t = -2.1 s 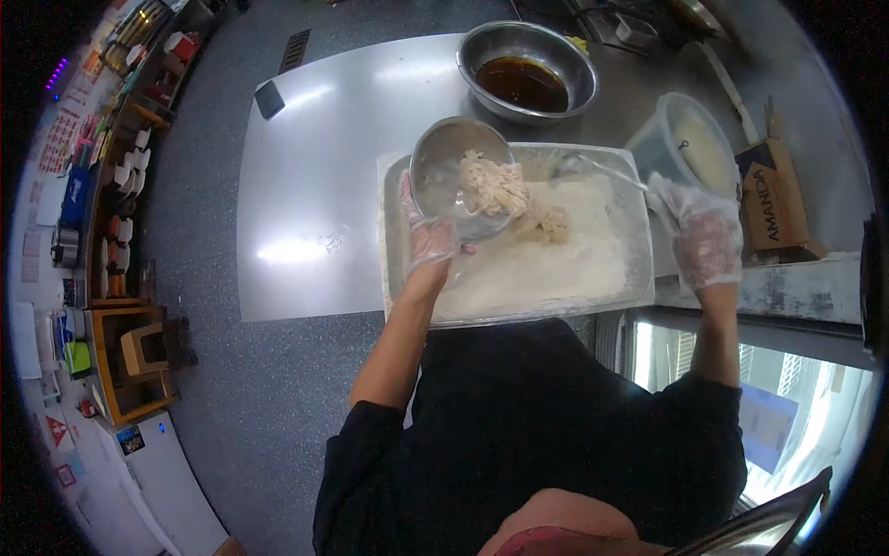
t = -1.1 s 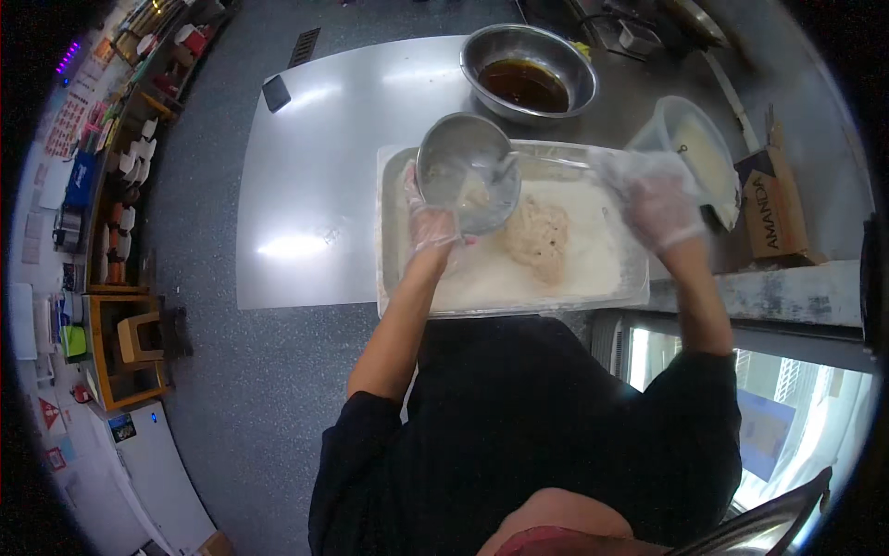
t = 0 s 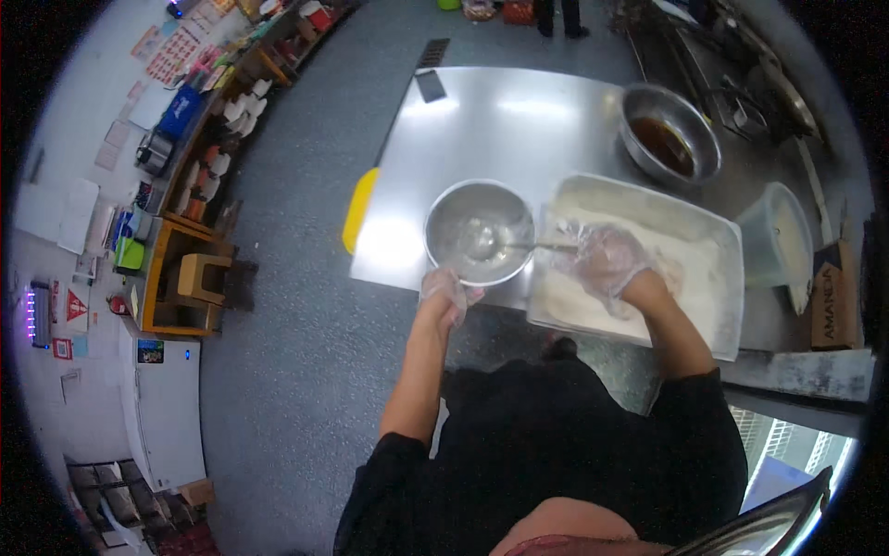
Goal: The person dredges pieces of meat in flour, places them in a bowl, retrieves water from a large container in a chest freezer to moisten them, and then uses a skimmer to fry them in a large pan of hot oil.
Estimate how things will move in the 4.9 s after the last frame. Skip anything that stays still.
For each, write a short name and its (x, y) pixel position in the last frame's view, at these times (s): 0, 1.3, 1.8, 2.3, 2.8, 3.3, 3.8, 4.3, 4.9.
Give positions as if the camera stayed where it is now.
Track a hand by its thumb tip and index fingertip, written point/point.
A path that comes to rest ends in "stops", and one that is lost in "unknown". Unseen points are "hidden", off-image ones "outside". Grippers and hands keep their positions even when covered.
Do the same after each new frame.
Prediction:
small steel bowl: (479, 232) (463, 274) (463, 274) (463, 274) (463, 274) (463, 274) (463, 274) (463, 274) hidden
long metal spoon: (525, 246) (478, 270) (478, 270) (478, 270) (478, 270) hidden hidden hidden hidden
left hand: (463, 262)/(469, 258) (221, 220)/(223, 220) (261, 124)/(267, 126) (338, 63)/(342, 67) (416, 28)/(418, 31) (453, 12)/(458, 12) (492, 21)/(496, 23) (521, 33)/(525, 37) (585, 23)/(585, 27)
right hand: (553, 256)/(571, 226) (228, 169)/(216, 189) (362, 83)/(344, 72) (458, 109)/(455, 94) (445, 17)/(463, 14) outside (532, 16)/(551, 28) (595, 26)/(602, 30) (715, 16)/(726, 22)

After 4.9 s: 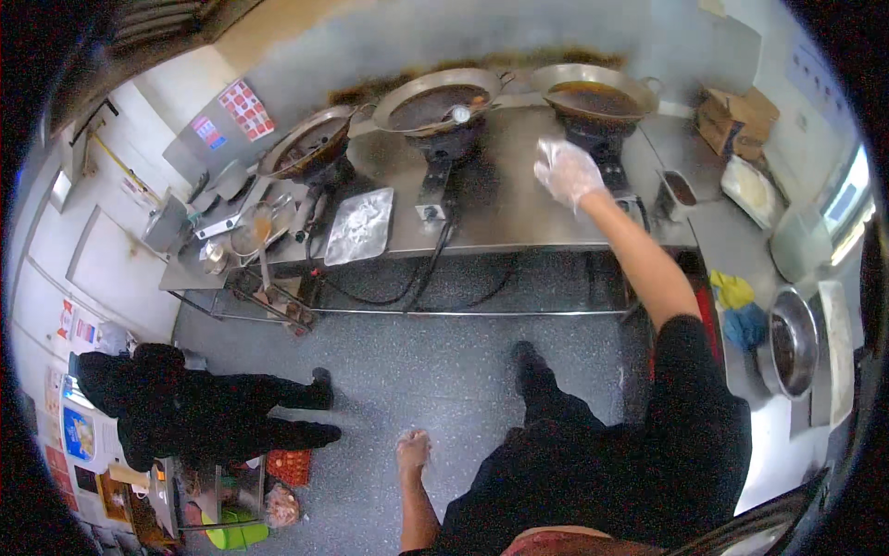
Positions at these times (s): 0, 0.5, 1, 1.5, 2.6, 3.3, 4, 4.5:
small wire skimmer: hidden (459, 105) (463, 70) (464, 106) (417, 107) (436, 75) (484, 94) (454, 114)
golden fried meat pieces: (476, 101) (476, 101) (476, 101) (441, 118) (413, 105) (432, 92) (461, 97) (430, 108)
left hand: (423, 434)/(423, 431) (409, 354)/(409, 357) (399, 315)/(404, 316) (407, 324)/(408, 322) (414, 356)/(416, 354) (417, 350)/(419, 350) (419, 347)/(416, 348) (416, 364)/(414, 363)
right hand: (541, 163)/(546, 145) (489, 102)/(489, 102) (500, 61)/(502, 59) (508, 69)/(513, 72) (458, 99)/(460, 105) (491, 65)/(493, 65) (524, 59)/(526, 59) (493, 97)/(498, 100)

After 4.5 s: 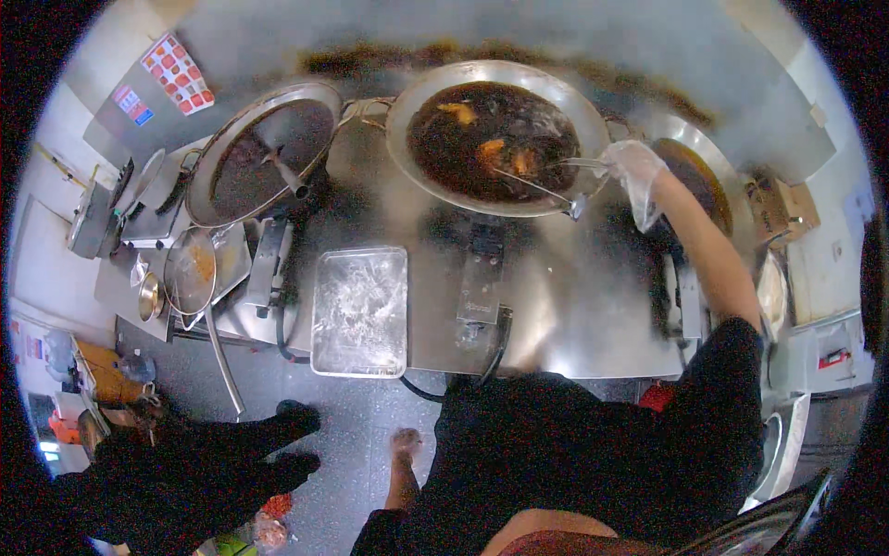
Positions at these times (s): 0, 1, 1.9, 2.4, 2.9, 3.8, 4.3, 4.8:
small wire skimmer: (528, 160) (500, 98) (500, 175) hidden hidden hidden hidden hidden
large steel bowl of dark oil: (768, 452) (768, 452) (768, 452) (768, 452) (768, 452) (760, 476) (688, 455) (633, 352)
golden fried meat pieces: (503, 153) (498, 95) (453, 149) (513, 143) stops
left hand: (418, 439)/(414, 435) (411, 450)/(407, 448) (393, 417)/(391, 416) (471, 414)/(471, 415) (713, 440)/(708, 438) (728, 463)/(729, 454) (637, 469)/(630, 462) (584, 382)/(572, 377)
right hand: (603, 162)/(606, 167) (570, 121)/(570, 118) (528, 233)/(528, 226) (650, 501)/(649, 493) (707, 513)/(705, 510) (742, 517)/(736, 521) (698, 475)/(698, 474) (667, 378)/(670, 376)

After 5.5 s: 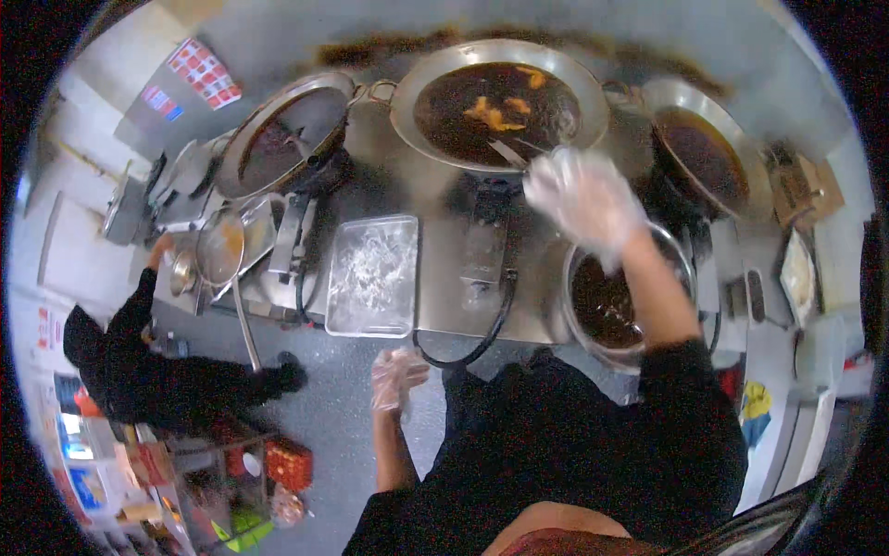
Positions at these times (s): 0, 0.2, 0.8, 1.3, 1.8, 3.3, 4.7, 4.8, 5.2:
small wire skimmer: (508, 153) (508, 153) (475, 120) (489, 108) (454, 110) (528, 113) (539, 94) (537, 90) (494, 80)
large long-handled mesh strainer: (219, 247) (219, 247) (219, 247) (219, 247) (221, 248) (251, 95) (397, 80) (397, 78) (375, 79)
golden fried meat pieces: (497, 111) (497, 111) (497, 111) (504, 105) (474, 101) (499, 100) (540, 93) (540, 91) (489, 78)
left hand: (406, 354)/(410, 348) (369, 348)/(370, 347) (334, 354)/(337, 355) (305, 378)/(319, 378) (251, 340)/(265, 341) (241, 317)/(246, 315) (323, 276)/(318, 279) stops
right hand: (538, 192)/(552, 184) (503, 123)/(517, 118) (514, 137)/(519, 130) (507, 87)/(520, 85) (525, 83)/(541, 75) (562, 112)/(578, 110) (573, 90)/(581, 91) (570, 91)/(579, 92) (543, 91)/(557, 90)

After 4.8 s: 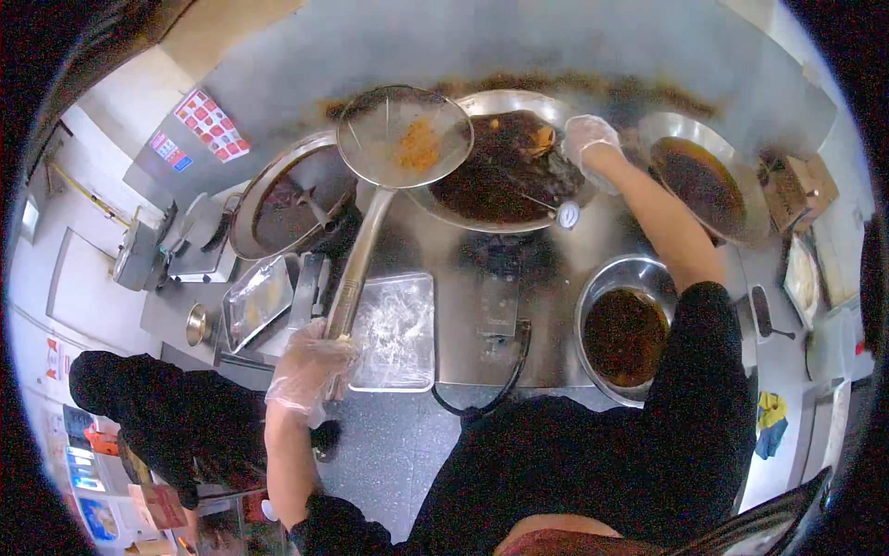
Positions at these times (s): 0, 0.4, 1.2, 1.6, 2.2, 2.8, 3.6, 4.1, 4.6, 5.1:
small wire skimmer: (540, 142) (498, 133) (510, 108) (498, 110) (562, 152) hidden hidden hidden hidden (578, 212)
large long-handled mesh strainer: (404, 138) (383, 139) (436, 140) (482, 141) (455, 141) (426, 158) (406, 177) (431, 171) (479, 160) (528, 113)
long metal spatula: (311, 206) (311, 206) (311, 206) (311, 206) (311, 206) (311, 206) (297, 182) (323, 170) (591, 159) (720, 371)
golden fried meat pieces: (542, 139) (492, 129) (500, 107) (484, 138) (447, 150) (396, 162) (395, 182) (419, 182) (469, 173) (554, 132)
left hand: (349, 341)/(345, 343) (349, 343)/(343, 342) (381, 334)/(374, 327) (415, 327)/(415, 322) (368, 324)/(373, 314) (379, 346)/(389, 328) (392, 353)/(391, 353) (400, 348)/(403, 343) (395, 345)/(407, 324) (401, 391)/(401, 349)
right hand: (571, 138)/(580, 138) (545, 140)/(557, 136) (580, 96)/(593, 91) (568, 118)/(565, 106) (640, 177)/(635, 164) (415, 183)/(437, 165) (321, 176)/(330, 171) (345, 157)/(344, 173) (681, 211)/(667, 233) (725, 415)/(731, 410)

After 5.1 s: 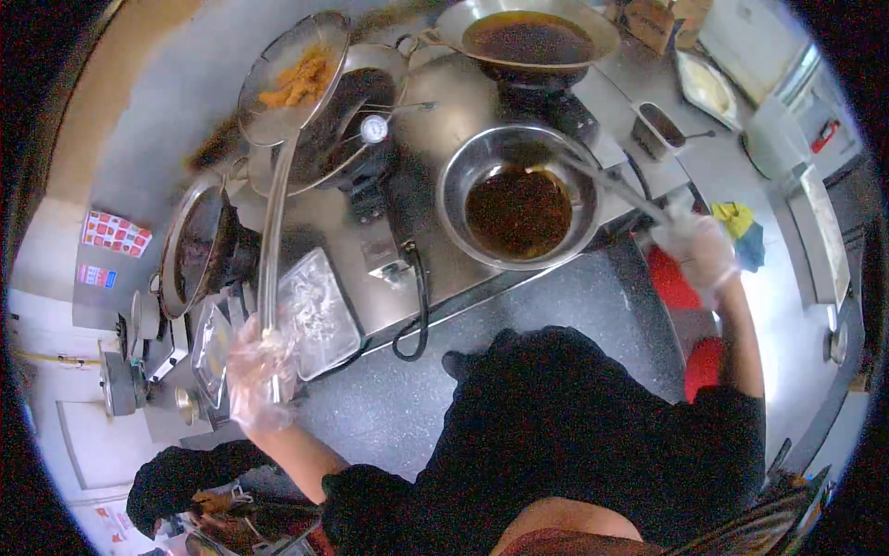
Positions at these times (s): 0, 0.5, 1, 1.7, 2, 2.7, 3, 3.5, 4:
small wire skimmer: (378, 111) (378, 111) (378, 111) (378, 111) (378, 111) (342, 117) (335, 80) (315, 84) (301, 92)
large long-handled mesh strainer: (294, 79) (443, 83) (544, 179) (485, 165) (480, 167) (494, 146) (499, 144) (498, 146) (484, 151)
long metal spatula: (611, 183) (560, 215) (592, 237) (578, 199) stops
golden fried meat pieces: (296, 81) (443, 79) (542, 180) (484, 164) (479, 166) (492, 145) (495, 146) (495, 148) (481, 149)
left hand: (268, 353)/(265, 321) (395, 467)/(387, 429) (461, 466)/(458, 441) (462, 399)/(452, 390) (451, 385)/(449, 370) (570, 324)/(567, 325) (584, 306)/(587, 312) (577, 290)/(580, 297) (548, 303)/(554, 309)
right hand: (651, 226)/(658, 218) (608, 246)/(624, 224) (617, 259)/(631, 254) (616, 211)/(635, 199) (487, 124)/(494, 90) (386, 83)/(389, 80) (406, 55)/(406, 49) (399, 54)/(403, 46) (395, 70)/(398, 62)

